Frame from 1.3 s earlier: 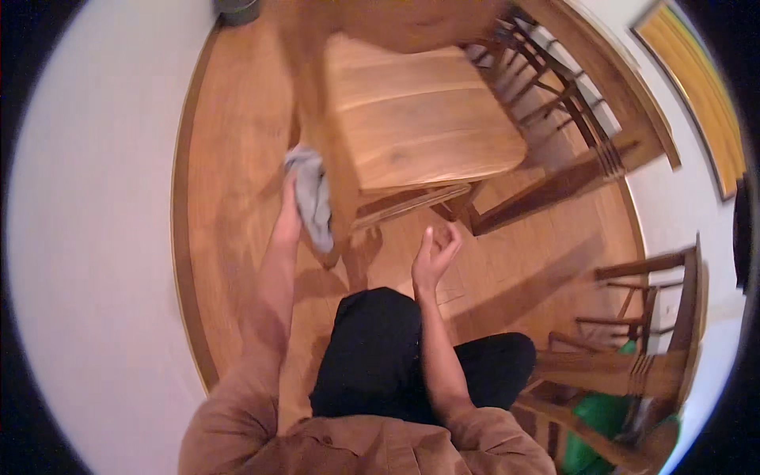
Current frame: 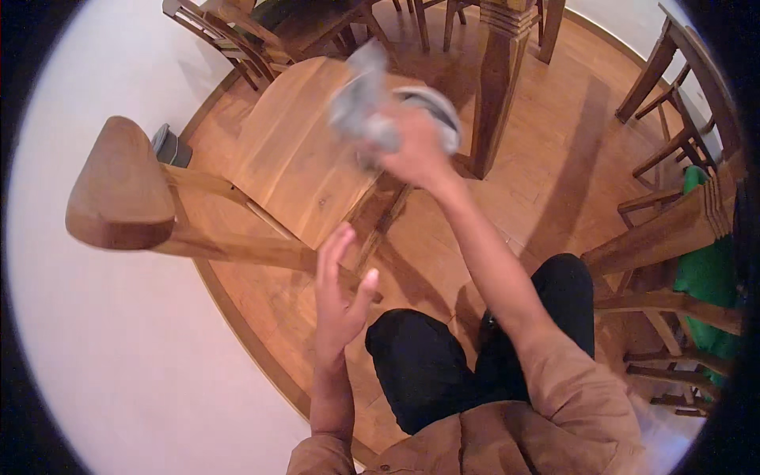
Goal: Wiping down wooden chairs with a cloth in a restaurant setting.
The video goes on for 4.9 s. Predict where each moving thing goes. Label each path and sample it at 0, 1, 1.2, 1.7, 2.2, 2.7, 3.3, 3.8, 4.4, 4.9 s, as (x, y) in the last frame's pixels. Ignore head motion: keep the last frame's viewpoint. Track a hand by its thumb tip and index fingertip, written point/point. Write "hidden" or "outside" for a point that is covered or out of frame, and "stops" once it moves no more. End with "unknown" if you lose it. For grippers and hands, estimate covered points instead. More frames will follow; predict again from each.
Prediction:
gray cleaning cloth: (386, 112) (247, 174) (287, 87) (397, 186) (122, 190) (149, 193) (157, 214) (161, 151) (223, 63) (250, 51)
wooden chair: (273, 184) (273, 184) (273, 184) (273, 184) (273, 184) (247, 152) (267, 165) (274, 123) (308, 63) (322, 66)
left hand: (374, 268)/(349, 228) (363, 219)/(334, 183) (359, 223)/(334, 183) (416, 288)/(404, 250) (93, 247)/(145, 270) (134, 160)/(160, 174) (171, 161)/(187, 175) (181, 104)/(193, 111) (241, 30)/(248, 44) (265, 20)/(269, 40)
right hand: (370, 142)/(378, 109) (251, 191)/(241, 184) (268, 103)/(268, 91) (387, 202)/(379, 176) (105, 224)/(148, 164) (180, 180)/(215, 194) (210, 192)/(258, 205) (216, 133)/(261, 161) (272, 51)/(311, 80) (306, 37)/(344, 63)

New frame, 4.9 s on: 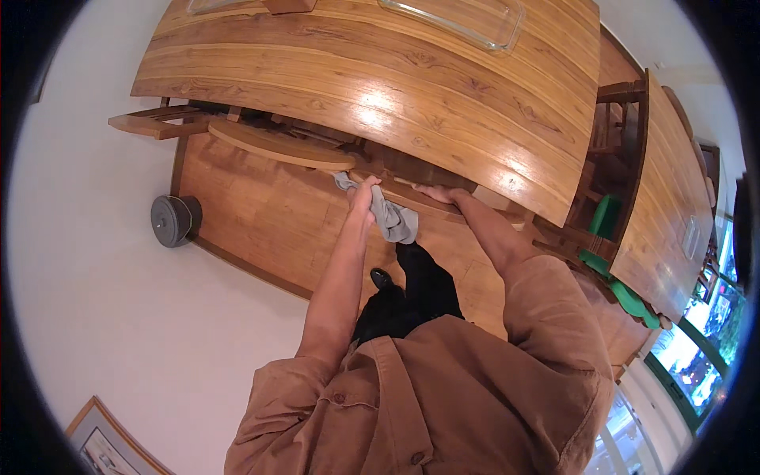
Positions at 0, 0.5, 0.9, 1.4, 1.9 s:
gray cleaning cloth: (387, 214) (395, 204) (393, 207) (378, 262) (405, 314)
wooden chair: (418, 190) (429, 188) (426, 189) (437, 175) (437, 175)
left hand: (378, 175)/(369, 174) (388, 165)/(380, 164) (388, 168)/(375, 170) (372, 258)/(368, 242) (401, 304)/(407, 286)
right hand: (413, 183)/(424, 175) (420, 173)/(429, 168) (423, 172)/(434, 168) (436, 221)/(445, 209) (409, 338)/(409, 279)

